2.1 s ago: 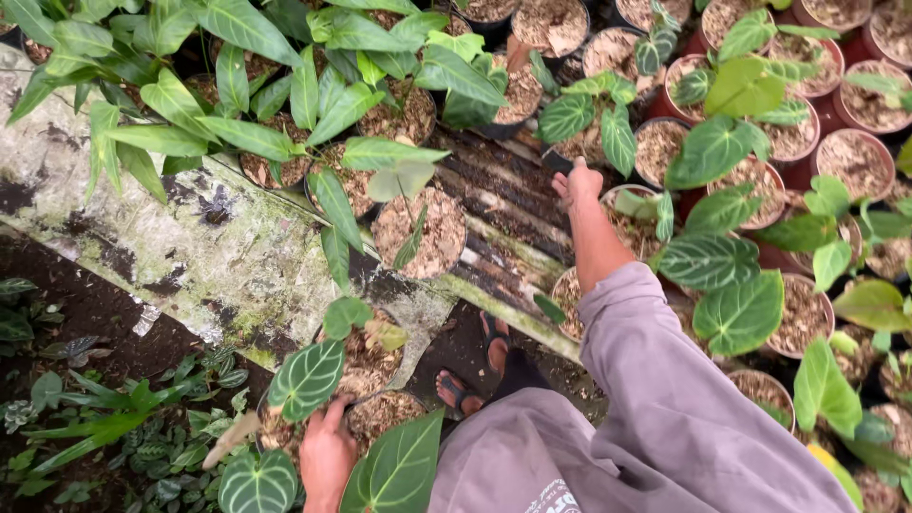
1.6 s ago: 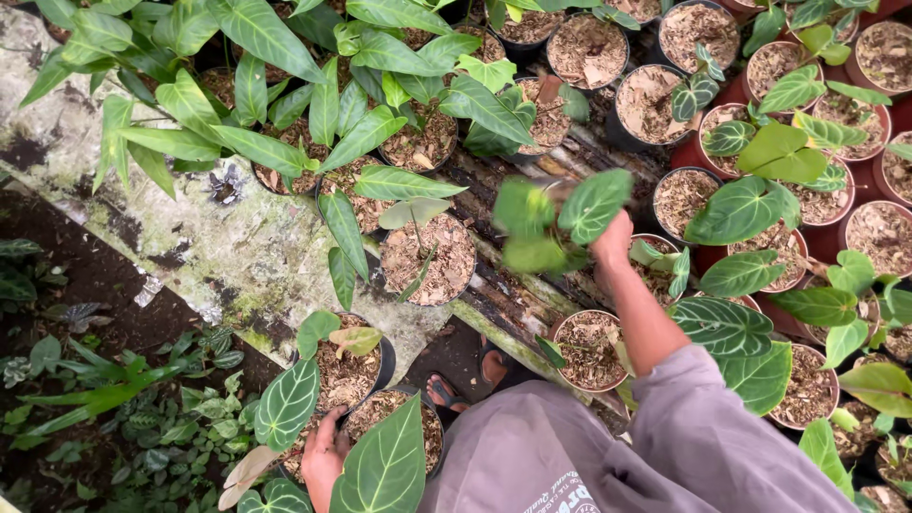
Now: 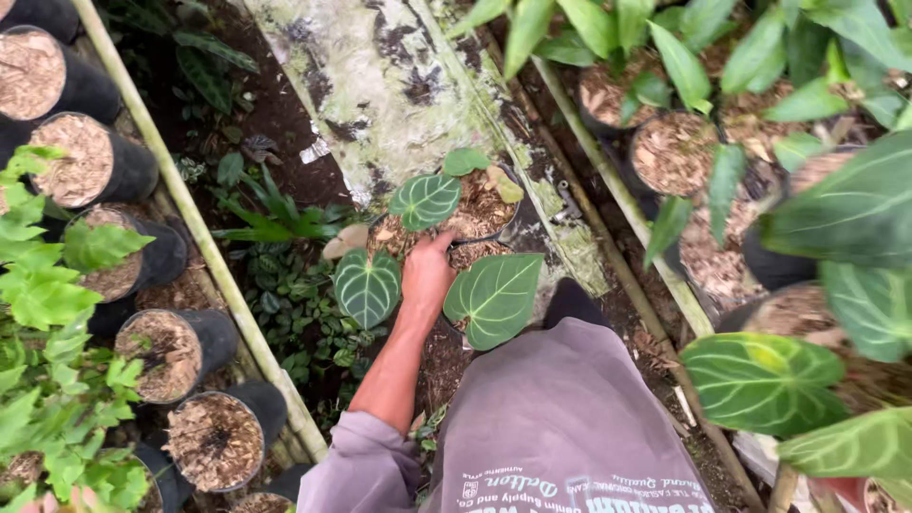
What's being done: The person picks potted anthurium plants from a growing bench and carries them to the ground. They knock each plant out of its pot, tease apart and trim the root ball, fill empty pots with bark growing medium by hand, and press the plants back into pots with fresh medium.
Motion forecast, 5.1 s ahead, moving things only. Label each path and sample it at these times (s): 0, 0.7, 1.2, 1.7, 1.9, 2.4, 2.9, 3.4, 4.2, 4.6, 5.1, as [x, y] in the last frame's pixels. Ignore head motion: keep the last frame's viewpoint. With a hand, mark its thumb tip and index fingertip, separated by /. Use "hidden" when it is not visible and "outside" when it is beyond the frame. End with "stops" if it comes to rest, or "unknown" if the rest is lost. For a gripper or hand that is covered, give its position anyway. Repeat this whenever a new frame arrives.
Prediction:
black plastic pot: [482, 282] [328, 67] outside outside outside outside outside outside outside outside outside
single-leaf anthurium plant: [493, 296] [341, 80] outside outside outside outside outside outside outside outside outside
potted anthurium with veined leaf and tan leaf: [379, 256] [233, 59] outside outside outside outside outside outside outside outside outside
potted anthurium with small round veined leaf: [470, 204] [293, 2] outside outside outside outside outside outside outside outside outside
pair of potted leafy anthuriums: [826, 321] outside outside outside outside outside outside outside outside outside outside
left hand: [446, 264]/[455, 233] [292, 63]/[296, 30] outside outside outside outside outside outside outside outside outside
right hand: [829, 290]/[837, 265] outside outside outside outside outside outside outside outside outside outside

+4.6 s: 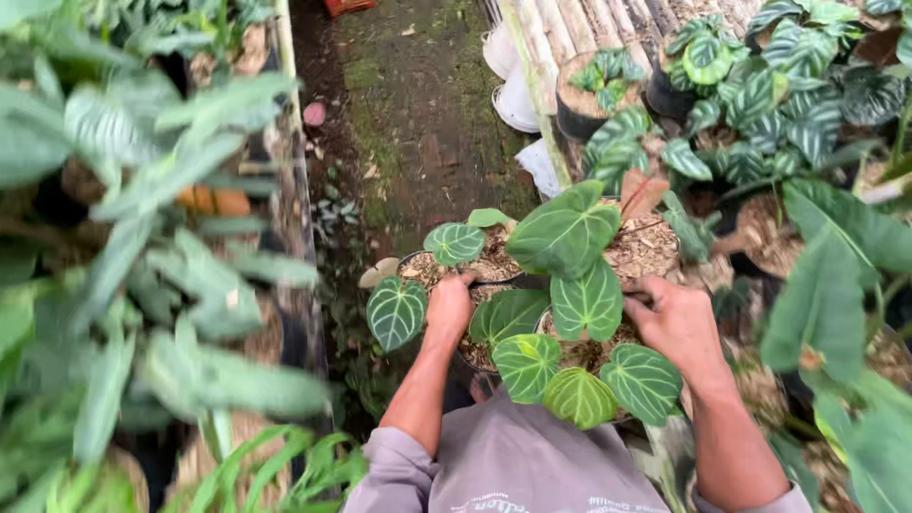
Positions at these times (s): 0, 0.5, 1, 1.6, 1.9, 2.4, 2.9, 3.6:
black plastic pot: [494, 325] [434, 149] [395, 21] outside outside outside outside outside
single-leaf anthurium plant: [507, 319] [437, 133] outside outside outside outside outside outside
potted anthurium with veined leaf and tan leaf: [413, 285] [368, 94] outside outside outside outside outside outside
potted anthurium with small round veined leaf: [484, 251] [435, 66] outside outside outside outside outside outside
pair of potted leafy anthuriums: [601, 292] [543, 55] outside outside outside outside outside outside
left hand: [463, 294]/[475, 278] [422, 103]/[421, 90] outside outside outside outside outside outside
right hand: [628, 304]/[630, 286] [558, 50]/[561, 40] outside outside outside outside outside outside

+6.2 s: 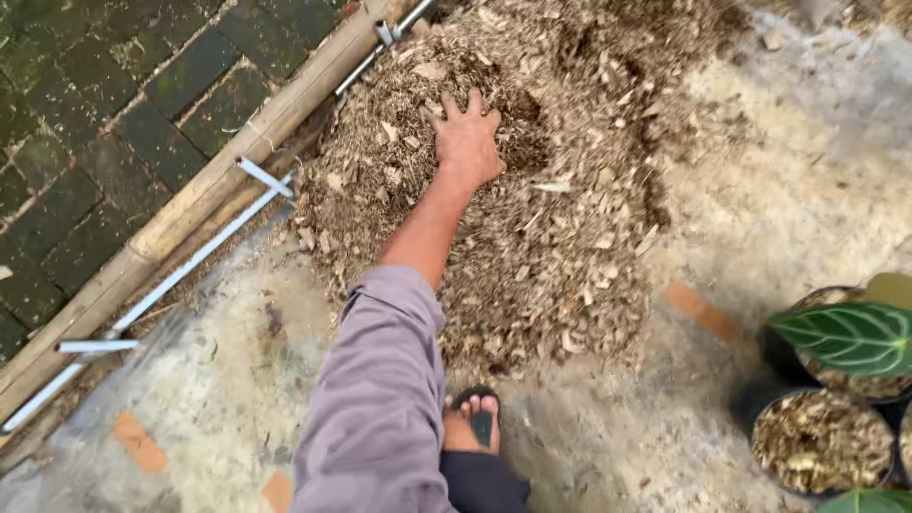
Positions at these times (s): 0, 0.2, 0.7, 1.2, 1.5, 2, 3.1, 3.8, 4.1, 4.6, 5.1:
black plastic pot: [815, 439] [815, 439] [815, 439] [815, 439] [815, 439] [815, 439] [725, 382] [539, 193] [497, 190] [318, 108] [309, 93]
single-leaf anthurium plant: [866, 503] [866, 503] hidden hidden hidden hidden [795, 431] [635, 181] [537, 207] [594, 174] [467, 48]
pile of bark growing medium: [499, 192] [490, 194] [468, 201] [476, 207] [466, 200] [472, 177] [455, 167] stops
left hand: [493, 165]/[485, 116] [440, 194]/[443, 151] [435, 138]/[373, 111] [522, 87]/[472, 79] [579, 44]/[524, 17] [578, 127]/[536, 83] [622, 289]/[620, 284] [525, 253]/[473, 134] [508, 243]/[466, 134] [373, 144]/[275, 85] [439, 154]/[422, 142]
right hand: [824, 368]/[860, 341] [769, 297]/[791, 253] [528, 318]/[563, 272] [561, 350]/[594, 313] [563, 350]/[597, 311] [549, 322]/[580, 282] [672, 392]/[673, 385] [549, 200]/[525, 188] [528, 195]/[493, 182] [605, 160]/[567, 152] [466, 142]/[510, 96]

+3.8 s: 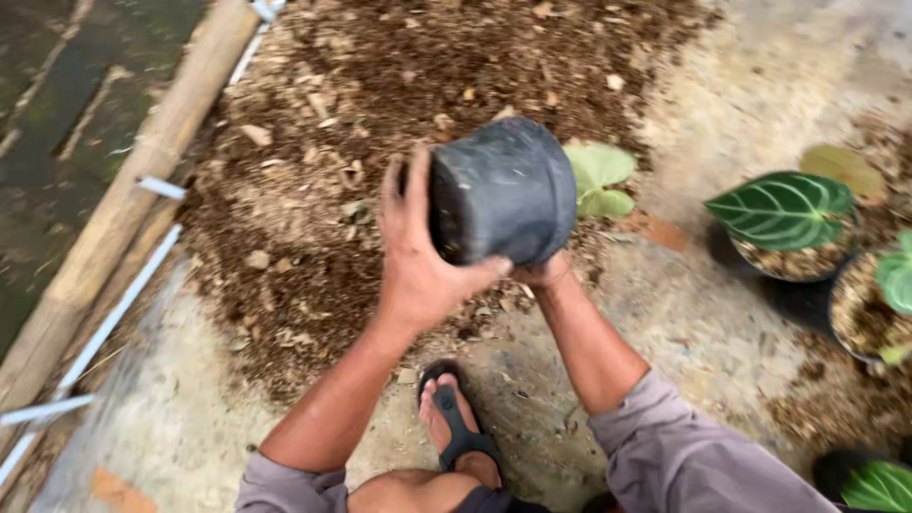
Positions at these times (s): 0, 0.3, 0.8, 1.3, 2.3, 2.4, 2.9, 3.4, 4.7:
black plastic pot: [502, 192] [451, 194] [229, 144] [206, 123] stops
single-leaf anthurium plant: [598, 180] [502, 218] [553, 159] [391, 60] [356, 47] [362, 52] [355, 50] [374, 46] [269, 58]
left hand: [500, 259]/[420, 148] [481, 250]/[412, 147] [318, 171]/[195, 131] [390, 166]/[370, 154] [399, 153]/[367, 119] [399, 158]/[361, 124] [393, 143]/[356, 122] [415, 147]/[405, 113] [365, 119]/[360, 119]
right hand: [513, 192]/[487, 182] [491, 189]/[453, 181] [560, 138]/[521, 136] [415, 154]/[451, 92] [427, 161]/[441, 97] [427, 157]/[434, 117] [431, 139]/[449, 129] [425, 124]/[429, 90] [438, 148]/[403, 122]

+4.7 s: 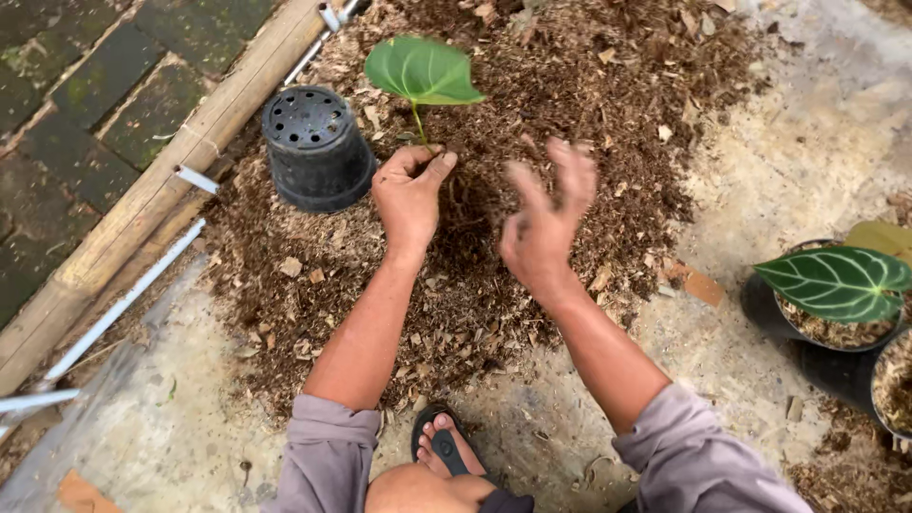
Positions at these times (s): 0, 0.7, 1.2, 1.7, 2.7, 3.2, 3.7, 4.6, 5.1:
single-leaf anthurium plant: [420, 103] [354, 98] [406, 124] [391, 137] [455, 118] [525, 133] [427, 128] [429, 112] [392, 147]
left hand: [448, 156]/[442, 155] [409, 141]/[404, 138] [461, 182]/[456, 148] [472, 183]/[458, 158] [484, 195]/[475, 160] [497, 200]/[496, 179] [488, 187]/[480, 179] [479, 181]/[472, 173] [446, 159]/[435, 148]
right hand: [518, 194]/[492, 166] [525, 192]/[529, 191] [509, 194]/[512, 183] [541, 203]/[552, 187] [539, 195]/[541, 192] [512, 215]/[512, 202] [520, 199]/[521, 197] [546, 178]/[546, 181] [528, 211]/[535, 210]

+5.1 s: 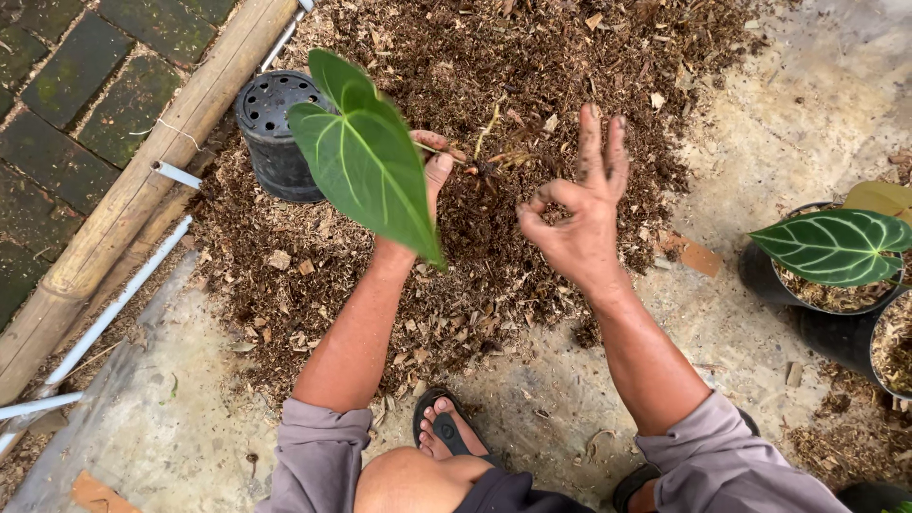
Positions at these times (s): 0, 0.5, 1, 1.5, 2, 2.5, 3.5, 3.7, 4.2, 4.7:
single-leaf anthurium plant: [385, 154] [379, 157] [203, 85] [195, 91] [503, 37] [684, 65] [739, 82] stops
potted anthurium with veined leaf and tan leaf: [822, 259] [822, 259] [822, 259] [822, 259] [822, 259] [822, 259] [620, 241] [535, 223] [502, 208] [495, 199]
pile of bark growing medium: [456, 200] [456, 200] [457, 197] [459, 183] [450, 164] stops
left hand: [442, 155]/[431, 144] [440, 155]/[431, 143] [284, 121]/[273, 113] [291, 149]/[273, 139] [523, 120]/[517, 106] [661, 117]/[663, 108] [515, 264]/[535, 248] [463, 272]/[483, 222] [505, 284]/[423, 149] [516, 283]/[451, 142]
right hand: [530, 203]/[536, 202] [531, 205]/[556, 169] [470, 233]/[464, 173] [488, 77]/outside [647, 418]/[628, 386] [758, 421]/[764, 405] [674, 287]/[653, 289] [598, 249]/[584, 227] [528, 230]/[494, 173] [541, 187]/[489, 157]

